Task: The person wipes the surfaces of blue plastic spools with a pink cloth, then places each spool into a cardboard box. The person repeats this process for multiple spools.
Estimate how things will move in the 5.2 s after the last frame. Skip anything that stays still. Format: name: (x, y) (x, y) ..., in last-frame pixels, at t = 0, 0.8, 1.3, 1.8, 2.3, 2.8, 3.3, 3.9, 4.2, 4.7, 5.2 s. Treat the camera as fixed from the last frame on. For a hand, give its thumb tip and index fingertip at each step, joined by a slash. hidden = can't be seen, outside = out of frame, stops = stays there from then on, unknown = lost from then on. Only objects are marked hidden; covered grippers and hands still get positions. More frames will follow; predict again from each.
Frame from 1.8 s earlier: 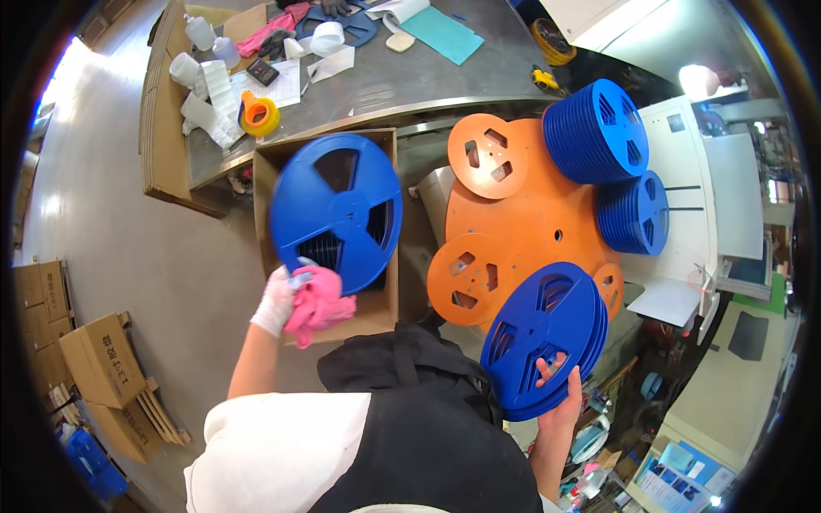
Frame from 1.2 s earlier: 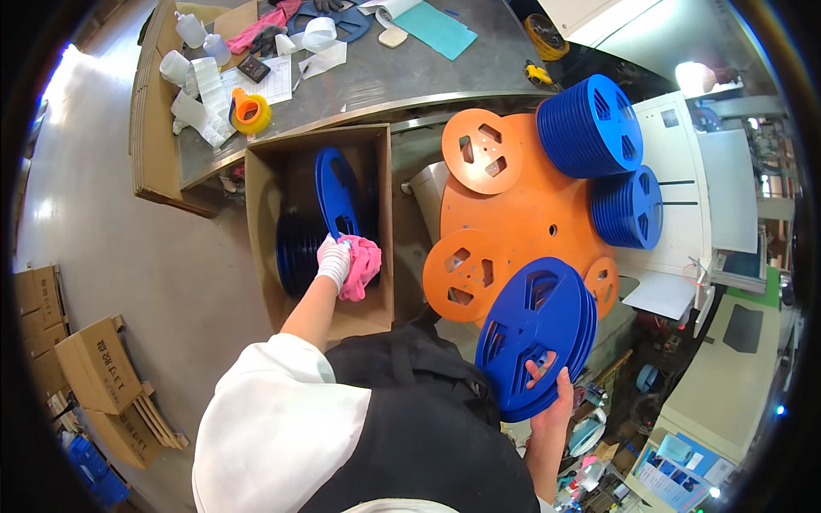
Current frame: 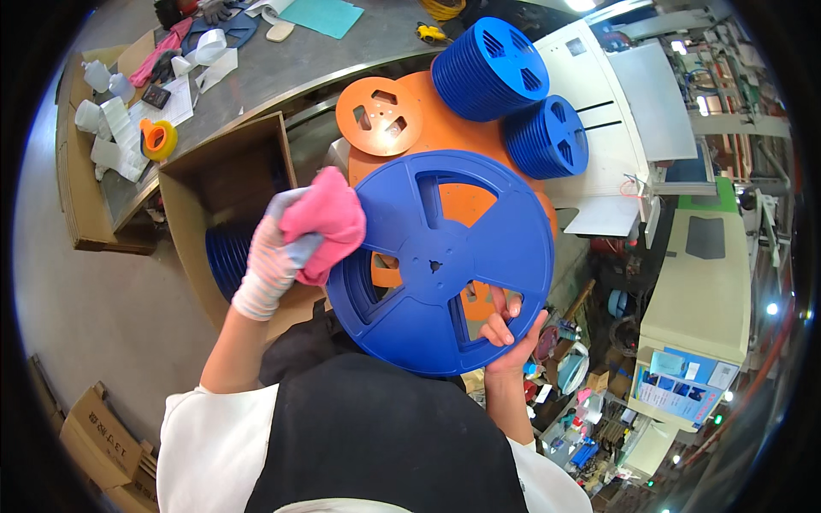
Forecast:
pink cloth: (327, 222) (413, 300) (371, 304) (308, 284) (295, 311) (307, 338) (300, 339) (261, 279) (289, 265) (283, 269) (272, 246)
stack of blue spools: (439, 263) (438, 269) (446, 274) (452, 259) (449, 277) (495, 268) (478, 270) (470, 279) (472, 283) (477, 268) (459, 249)
blue plastic spool: hidden hidden hidden hidden (433, 259) (377, 213) (360, 216) (228, 204) (261, 195) hidden hidden
left hand: (319, 236)/(318, 196) (421, 332)/(453, 322) (362, 333)/(392, 317) (347, 311)/(361, 278) (354, 290)/(353, 298) (305, 298)/(323, 284) (296, 296)/(313, 284) (246, 248)/(245, 246) (274, 239)/(271, 236) (283, 250)/(267, 238) (272, 241)/(262, 218)
right hand: (547, 309)/(517, 313) (540, 314)/(505, 319) (545, 318)/(511, 320) (553, 290)/(517, 277) (537, 268)/(502, 261) (558, 279)/(527, 276) (546, 277)/(516, 274) (542, 285)/(514, 284) (544, 292)/(516, 290) (556, 302)/(527, 293) (561, 307)/(534, 313)

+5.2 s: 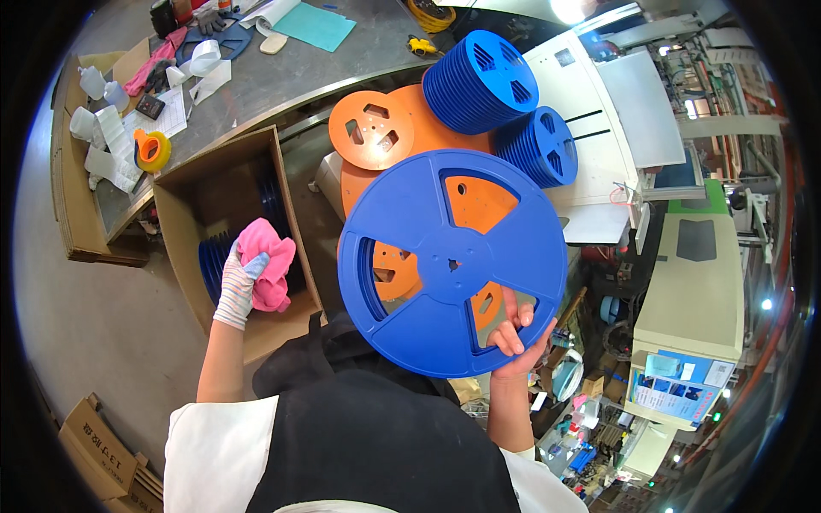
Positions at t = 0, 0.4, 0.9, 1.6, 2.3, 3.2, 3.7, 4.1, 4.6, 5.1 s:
pink cloth: (267, 262) (339, 234) (370, 306) (306, 312) (284, 306) (290, 346) (281, 354) (290, 353) (297, 342) (380, 314)
stack of blue spools: (453, 263) (414, 282) (421, 291) (433, 292) (439, 264) (468, 284) (463, 279) (420, 275) (419, 275) (421, 292)
blue plastic spool: hidden hidden hidden hidden (433, 258) (354, 233) (342, 238) (378, 253) (412, 275) (418, 290)
left hand: (267, 257)/(256, 233) (347, 264)/(357, 232) (377, 334)/(402, 326) (320, 336)/(331, 314) (327, 323)/(344, 290) (282, 309)/(299, 302) (274, 316)/(290, 307) (290, 313)/(309, 314) (303, 307)/(312, 307) (426, 338)/(437, 333)
right hand: (554, 316)/(528, 324) (527, 315)/(497, 328) (522, 319)/(493, 335) (532, 321)/(507, 332) (561, 297)/(507, 270) (530, 279)/(495, 273) (526, 272)/(491, 268) (523, 268)/(471, 255) (529, 304)/(499, 288) (523, 298)/(498, 318)

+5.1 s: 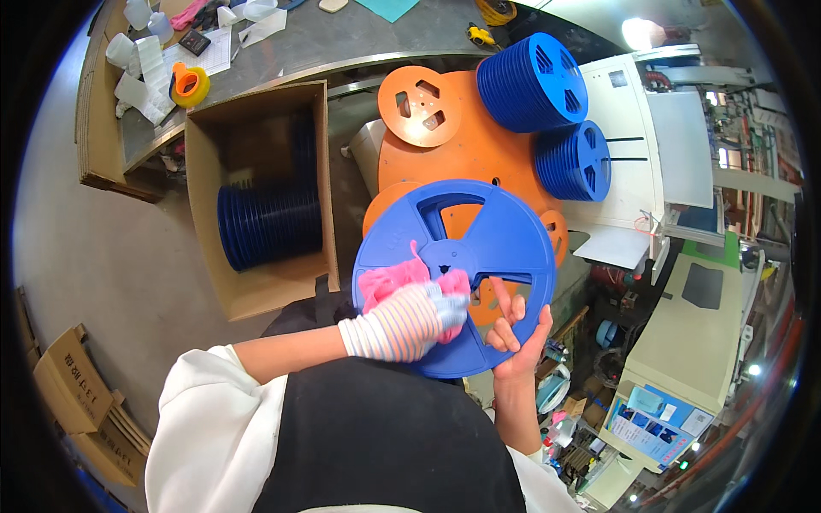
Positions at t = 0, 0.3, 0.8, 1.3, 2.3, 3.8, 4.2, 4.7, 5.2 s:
pink cloth: (408, 289) (395, 261) (431, 309) (424, 319) (318, 277) (250, 287) (288, 251) (302, 237) (366, 201)
stack of blue spools: (452, 274) (458, 279) (452, 286) (448, 287) (470, 273) hidden hidden hidden hidden
blue plastic spool: (449, 272) (456, 277) (449, 283) (446, 284) (471, 272) (254, 194) (279, 178) hidden hidden
blue plastic spool: hidden hidden hidden hidden hidden (472, 258) (479, 270) (492, 263) (480, 265)
left hand: (449, 321)/(462, 318) (424, 287)/(442, 284) (435, 341)/(454, 336) (426, 354)/(449, 349) (318, 265)/(333, 243) (254, 248)/(253, 239) (285, 219)/(280, 211) (310, 220)/(294, 195) (352, 218)/(352, 160)
right hand: (550, 300)/(523, 315) (545, 313)/(519, 329) (541, 312)/(516, 329) (537, 315)/(513, 330) (557, 328)/(530, 338) (531, 284)/(498, 287) (532, 301)/(502, 302) (563, 328)/(530, 333) (561, 334)/(532, 345)

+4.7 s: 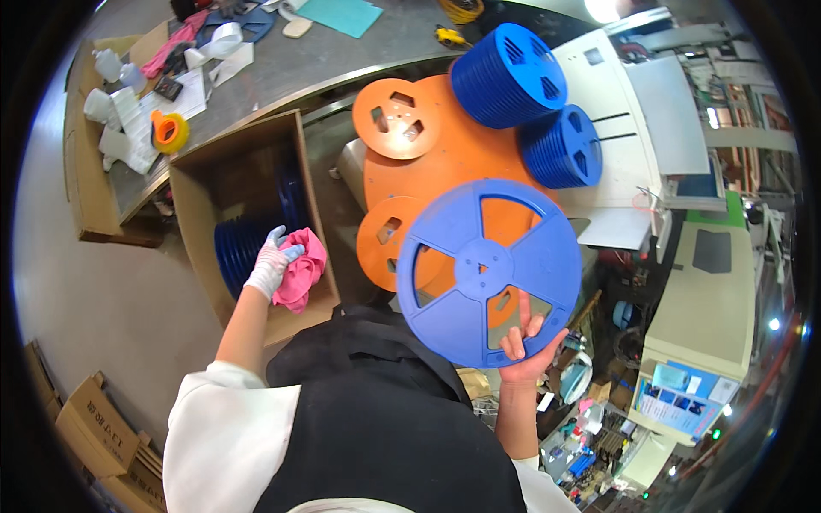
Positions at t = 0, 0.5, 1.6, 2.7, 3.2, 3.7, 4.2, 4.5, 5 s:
pink cloth: (299, 267) (346, 231) (387, 325) (332, 258) (360, 344) (342, 340) (326, 338) (304, 340) (250, 317)
blue plastic spool: (486, 271) (475, 277) (454, 309) (477, 257) (456, 240) (423, 235) (377, 224) (338, 226) (223, 241)
left hand: (303, 250)/(285, 226) (333, 250)/(327, 191) (393, 350)/(425, 337) (348, 288)/(374, 248) (378, 315)/(390, 308) (346, 308)/(359, 304) (318, 308)/(329, 300) (298, 307)/(309, 298) (242, 281)/(245, 281)
right hand: (567, 327)/(533, 336) (565, 334)/(536, 349) (527, 337)/(513, 359) (558, 309)/(544, 332) (559, 296)/(556, 272) (493, 381)/(511, 328) outside outside (418, 336)/(413, 302)

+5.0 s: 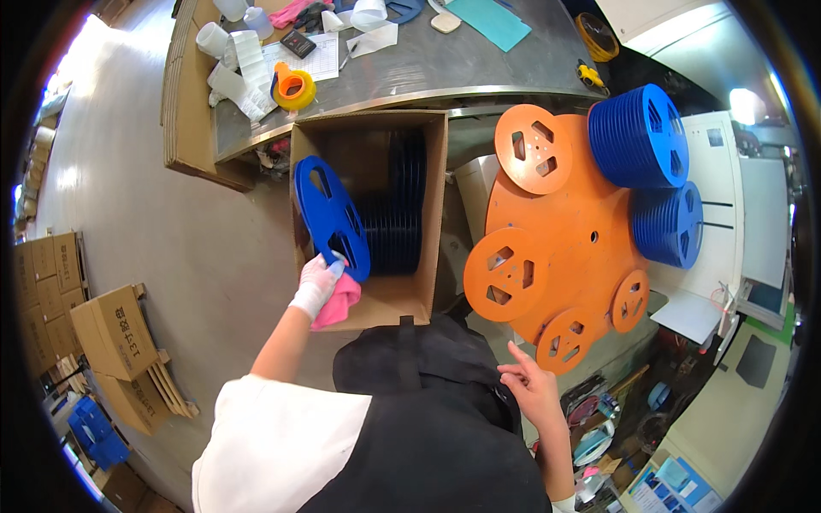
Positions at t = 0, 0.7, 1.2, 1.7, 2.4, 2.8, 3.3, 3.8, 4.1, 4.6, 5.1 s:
pink cloth: (337, 300) (393, 268) (494, 288) (536, 286) (545, 270) (496, 270) (480, 289) (432, 248) (387, 220) (542, 318) (464, 264)
blue plastic spool: (332, 218) (399, 191) hidden hidden hidden hidden hidden hidden hidden hidden hidden
stack of blue spools: (645, 136) (645, 136) (645, 136) (645, 136) (645, 136) (648, 137) (639, 143) (603, 241) (533, 287) (538, 322) (543, 329)
left hand: (341, 263)/(344, 263) (406, 248)/(384, 226) (476, 329)/(494, 267) (498, 351)/(498, 276) (554, 280)/(552, 244) (494, 271)/(481, 251) (476, 295)/(467, 272) (422, 260)/(422, 225) (383, 237)/(378, 193) (502, 344)/(521, 333) (445, 301)/(467, 275)
right hand: (507, 376)/(514, 343) (517, 383)/(526, 356) (507, 319)/(551, 265) (583, 305)/(586, 290) (547, 253)/(532, 245) (621, 122)/(638, 118) (605, 152)/(609, 147) (660, 292)/(650, 280) (625, 372)/(602, 364) (616, 417)/(589, 408) (617, 417)/(595, 408)

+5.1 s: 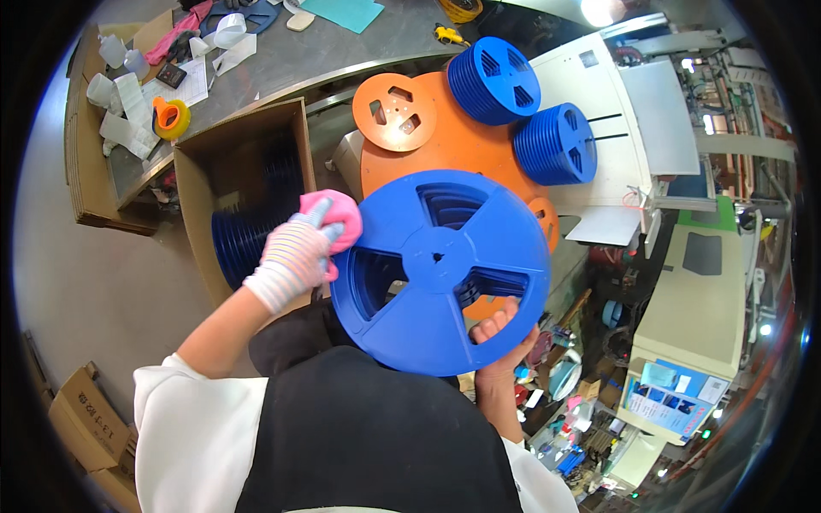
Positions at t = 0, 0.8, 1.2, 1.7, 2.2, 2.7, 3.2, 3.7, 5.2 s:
pink cloth: (331, 222) (320, 270) (277, 337) (261, 332) (250, 327) (271, 267) (279, 275) (304, 253) (283, 326)
stack of blue spools: (440, 268) (442, 278) (461, 269) (463, 270) (448, 272) (454, 283) (461, 288) (448, 278) (464, 279)
blue plastic spool: hidden (430, 266) (347, 216) (323, 219) (271, 219) (257, 197) (273, 192) hidden hidden
blue plastic spool: hidden hidden hidden hidden hidden hidden hidden (447, 277) (337, 203)
left hand: (325, 261)/(337, 231) (321, 316)/(348, 298) (292, 306)/(306, 289) (253, 302)/(268, 292) (244, 292)/(253, 282) (262, 236)/(261, 236) (283, 256)/(274, 240) (317, 286)/(341, 263) (280, 287)/(290, 280)
right hand: (541, 323)/(514, 322) (539, 285)/(506, 265) (529, 282)/(503, 264) (520, 292)/(501, 285) (512, 289)/(493, 277) (510, 308)/(494, 293) (530, 322)/(508, 308) (553, 334)/(522, 332) (522, 291)/(495, 280)

